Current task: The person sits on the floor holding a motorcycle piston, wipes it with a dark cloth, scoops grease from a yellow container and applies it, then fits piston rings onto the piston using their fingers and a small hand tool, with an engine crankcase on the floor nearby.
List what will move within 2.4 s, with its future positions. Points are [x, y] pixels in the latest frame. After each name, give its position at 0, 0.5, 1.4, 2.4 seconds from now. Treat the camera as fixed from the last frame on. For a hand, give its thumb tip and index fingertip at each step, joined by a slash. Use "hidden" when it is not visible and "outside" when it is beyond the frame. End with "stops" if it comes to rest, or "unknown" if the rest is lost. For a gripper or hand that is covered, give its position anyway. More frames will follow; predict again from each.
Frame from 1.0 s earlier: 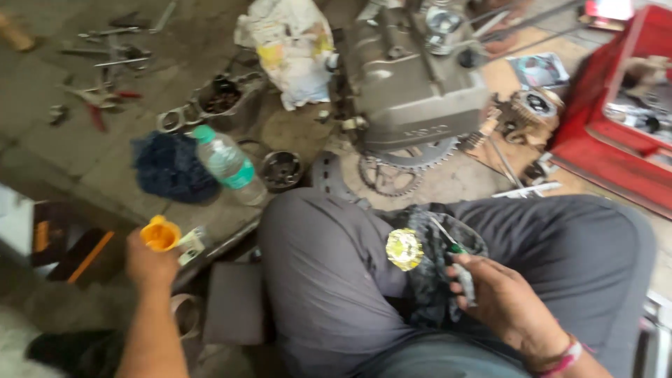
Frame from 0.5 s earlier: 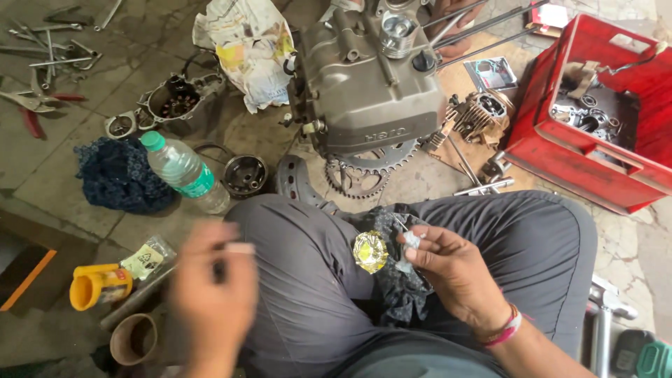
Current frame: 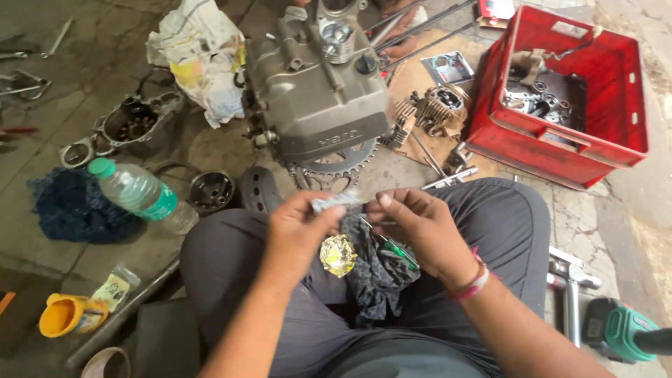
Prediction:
small clear plastic packet: [336, 203] [323, 196] [339, 198] [340, 194]
small green-handled screwdriver: [391, 247] [382, 218] [347, 210] [350, 206]
left hand: [341, 216]/[339, 203] [305, 189]/[316, 181] [326, 202]/[332, 187] [327, 199]/[331, 181]
right hand: [385, 208]/[378, 204] [385, 233]/[383, 218] [345, 218]/[340, 227] [344, 215]/[335, 227]

